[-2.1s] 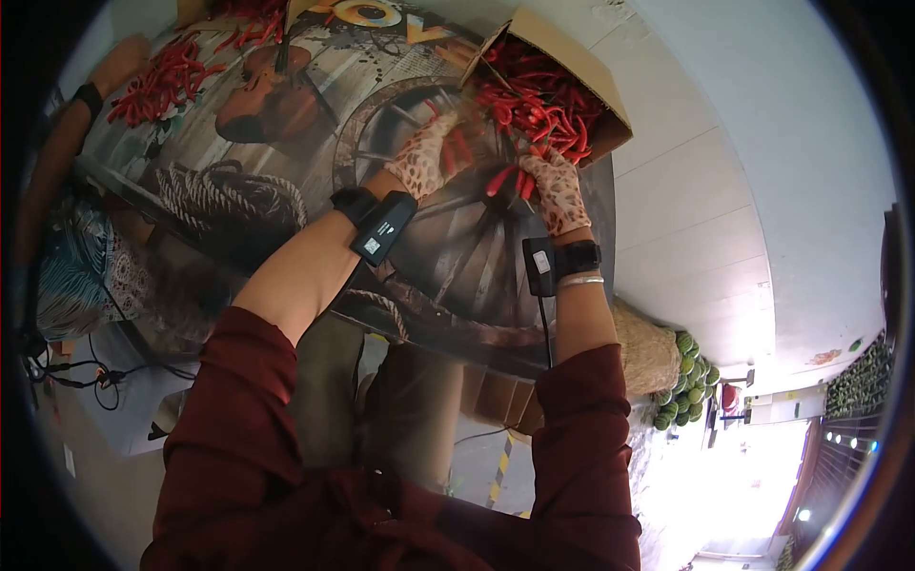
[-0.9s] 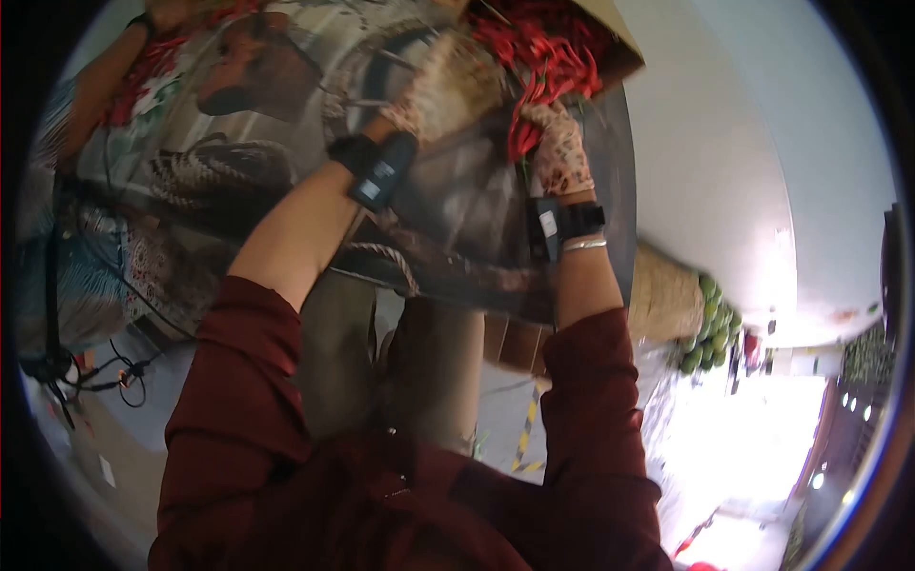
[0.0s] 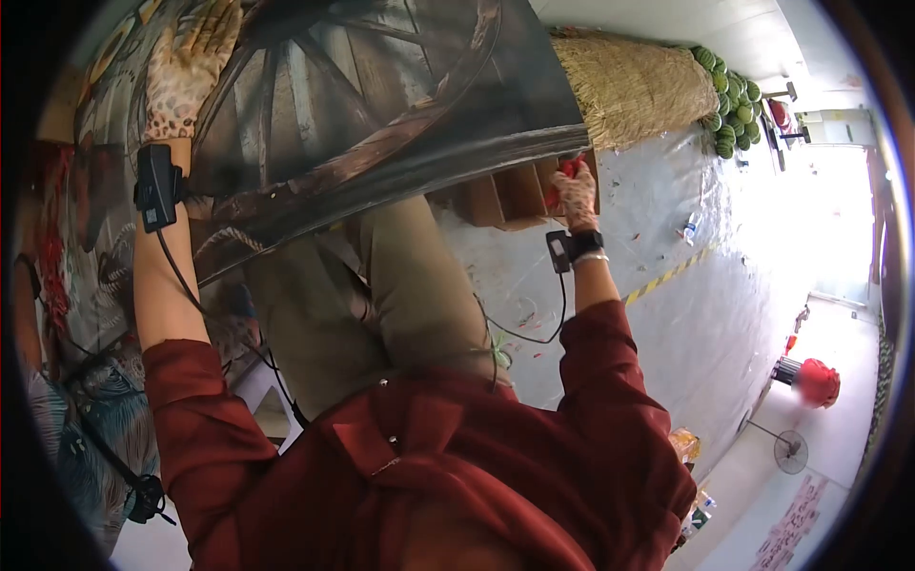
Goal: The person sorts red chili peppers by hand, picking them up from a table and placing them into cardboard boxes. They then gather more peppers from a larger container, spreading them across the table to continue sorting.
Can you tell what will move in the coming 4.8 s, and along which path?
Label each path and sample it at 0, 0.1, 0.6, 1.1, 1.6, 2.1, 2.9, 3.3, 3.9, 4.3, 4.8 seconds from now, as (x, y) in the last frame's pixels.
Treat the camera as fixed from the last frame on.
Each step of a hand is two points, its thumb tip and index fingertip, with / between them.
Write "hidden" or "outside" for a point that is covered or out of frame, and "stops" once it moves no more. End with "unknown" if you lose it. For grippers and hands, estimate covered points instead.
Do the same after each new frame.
left hand: (179, 22)/(215, 7) (184, 19)/(218, 5) (172, 24)/(203, 5) (175, 28)/(200, 9) (165, 32)/(190, 12) (158, 38)/(177, 17) (161, 35)/(181, 16) (165, 29)/(187, 11) (287, 36)/outside (241, 87)/(221, 45) (260, 113)/(286, 84)
right hand: (554, 170)/(562, 164) (541, 172)/(550, 163) (556, 145)/(552, 135) outside outside outside outside outside outside stops

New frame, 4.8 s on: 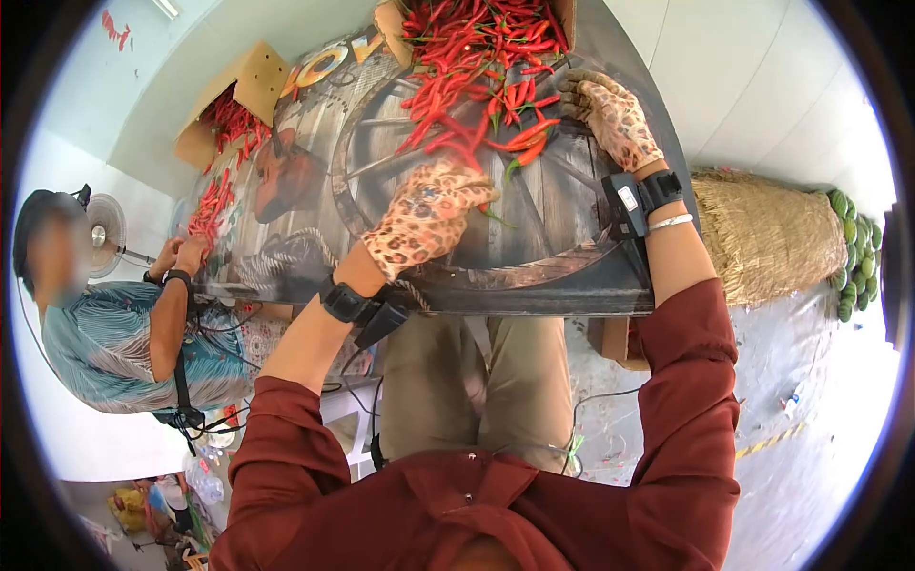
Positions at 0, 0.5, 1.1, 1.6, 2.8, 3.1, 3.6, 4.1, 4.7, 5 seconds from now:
curved red chili pepper: (480, 204) (424, 209) (424, 209) (424, 209) hidden hidden hidden hidden hidden hidden
bunch of red chili peppers: hidden hidden (401, 131) (432, 199) (465, 143) (459, 148) (535, 138) (530, 122) (513, 95) (543, 65)
left hand: (461, 211)/(487, 195) (417, 130)/(417, 115) (410, 140)/(405, 127) (442, 212)/(419, 179) (457, 161)/(460, 126) (454, 173)/(449, 135) (533, 161)/(528, 123) (532, 153)/(517, 108) (519, 119)/(504, 103) (555, 89)/(538, 69)

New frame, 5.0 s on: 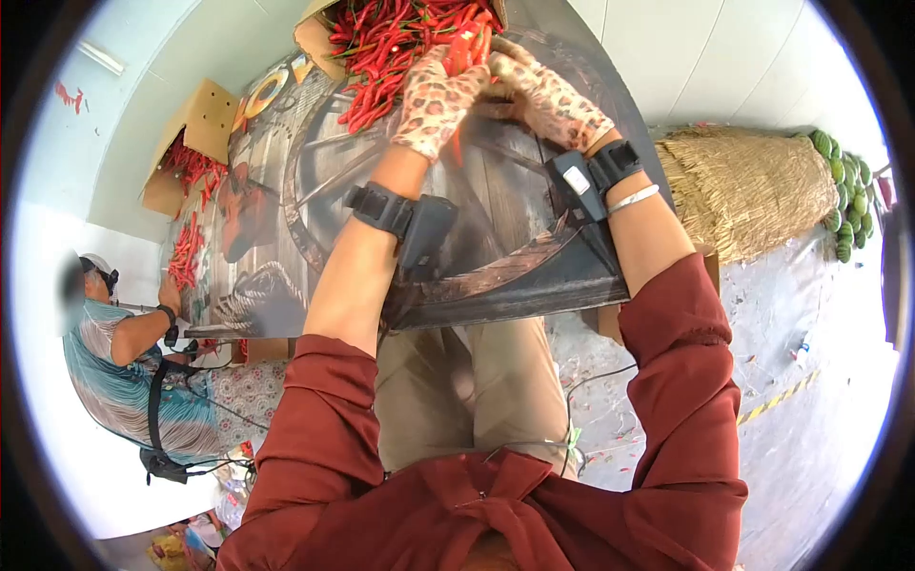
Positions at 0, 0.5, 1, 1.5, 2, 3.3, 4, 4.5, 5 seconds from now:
bunch of red chili peppers: (466, 50) (517, 54) (522, 56) (502, 60) (465, 63) (465, 78) (466, 77) (439, 72) (433, 73)
left hand: (483, 72)/(464, 55) (519, 86)/(504, 60) (527, 113)/(497, 55) (526, 124)/(482, 55) (498, 105)/(453, 59) (469, 94)/(448, 56) (468, 96)/(439, 54) (457, 88)/(414, 62) (430, 98)/(442, 76)
right hand: (498, 66)/(485, 48) (498, 69)/(488, 55) (505, 57)/(499, 53) (490, 69)/(485, 58) (466, 92)/(457, 75) (489, 64)/(480, 53) (521, 44)/(502, 43) (655, 103)/(646, 90) (751, 282)/(752, 275)

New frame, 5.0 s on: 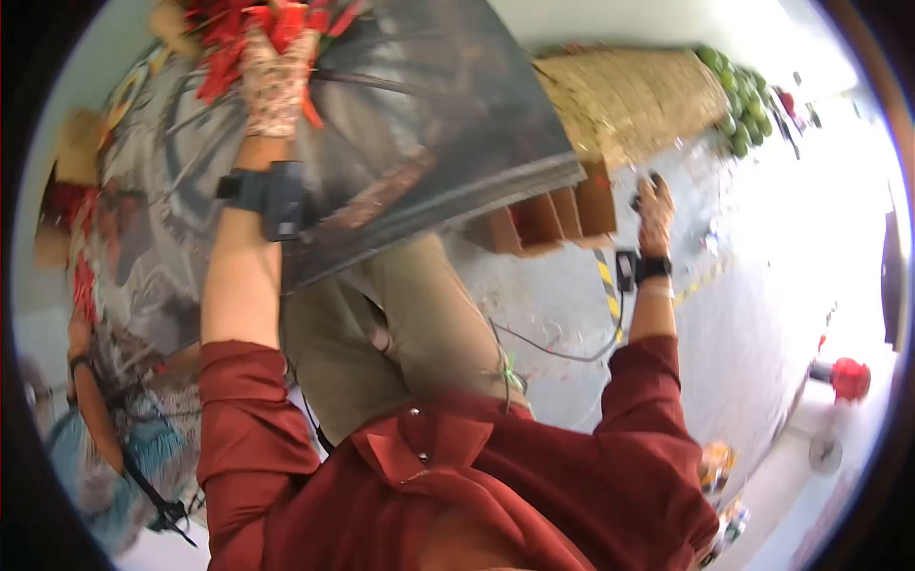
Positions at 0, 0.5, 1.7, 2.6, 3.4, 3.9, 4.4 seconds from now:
bunch of red chili peppers: (287, 24) (248, 35) (234, 45) (269, 21) (339, 14) (364, 5) outside
left hand: (285, 51)/(297, 26) (268, 27)/(262, 24) (250, 33)/(254, 30) (282, 27)/(282, 16) (352, 38)/(325, 0) (369, 32)/outside (266, 34)/(252, 28)
right hand: (645, 176)/(645, 170) (393, 23)/(387, 24) (286, 99)/(292, 91) (325, 63)/(301, 53) (331, 5)/outside outside outside

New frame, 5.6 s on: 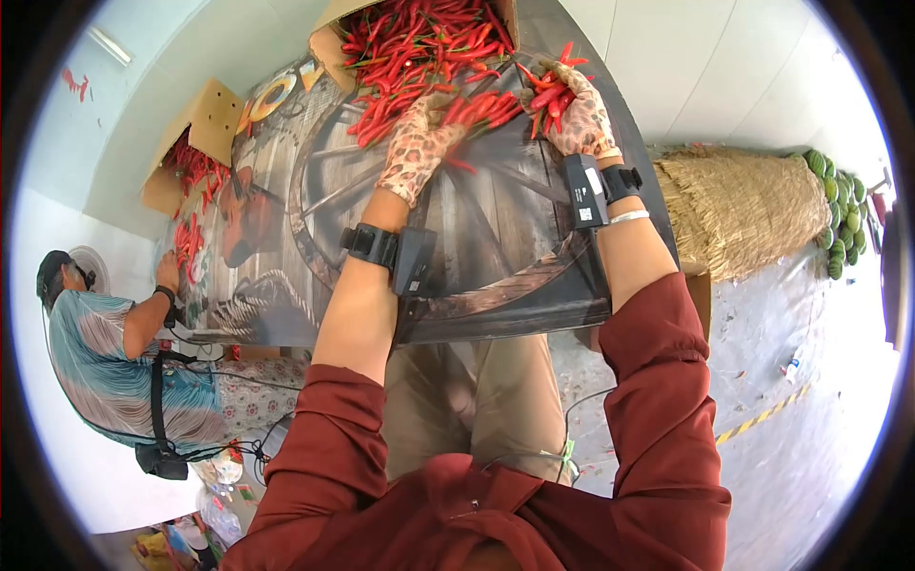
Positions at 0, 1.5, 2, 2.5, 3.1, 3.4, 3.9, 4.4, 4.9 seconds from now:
bunch of red chili peppers: (552, 96) (546, 94) (507, 114) (504, 118) (500, 115) (502, 113) (513, 104) (543, 93) (542, 94)
bunch of red chili peppers: (470, 111) (448, 84) (463, 90) (469, 98) hidden hidden hidden hidden hidden
left hand: (464, 125)/(447, 98) (442, 113)/(449, 104) (469, 109)/(461, 86) (473, 126)/(467, 104) (468, 132)/(466, 104) (470, 135)/(465, 103) (470, 124)/(465, 103) (447, 184)/(455, 175) (382, 127)/(364, 105)
right hand: (565, 67)/(544, 65) (553, 65)/(532, 63) (491, 95)/(481, 96) (478, 104)/(473, 86) (476, 92)/(481, 75) (480, 98)/(481, 87) (502, 79)/(501, 76) (539, 75)/(532, 66) (528, 98)/(529, 70)

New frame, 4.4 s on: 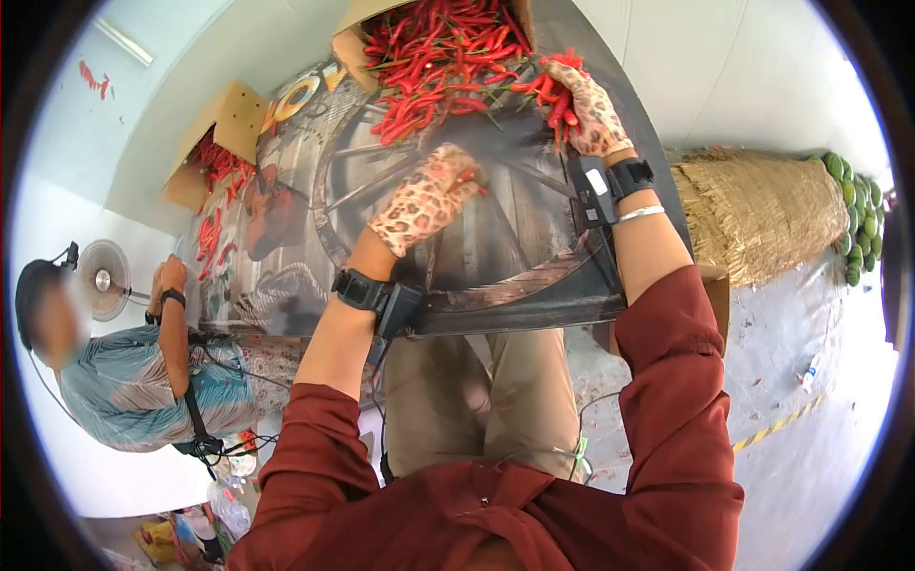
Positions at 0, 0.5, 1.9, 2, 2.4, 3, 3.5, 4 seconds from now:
bunch of red chili peppers: (559, 94) (559, 95) (558, 98) (557, 98) (555, 99) (524, 112) (505, 120) (499, 129)
bunch of red chili peppers: hidden (401, 114) (433, 123) (435, 129) (440, 151) (449, 105) (461, 122) (474, 137)
left hand: (467, 183)/(475, 174) (404, 128)/(387, 106) (415, 129)/(406, 108) (422, 140)/(418, 117) (429, 158)/(425, 136) (461, 122)/(453, 121) (471, 138)/(474, 126) (481, 145)/(485, 116)
right hand: (554, 77)/(548, 69) (546, 100)/(546, 72) (549, 93)/(542, 74) (548, 99)/(541, 74) (547, 82)/(541, 70) (512, 88)/(505, 81) (480, 107)/(480, 88) (472, 109)/(474, 102)

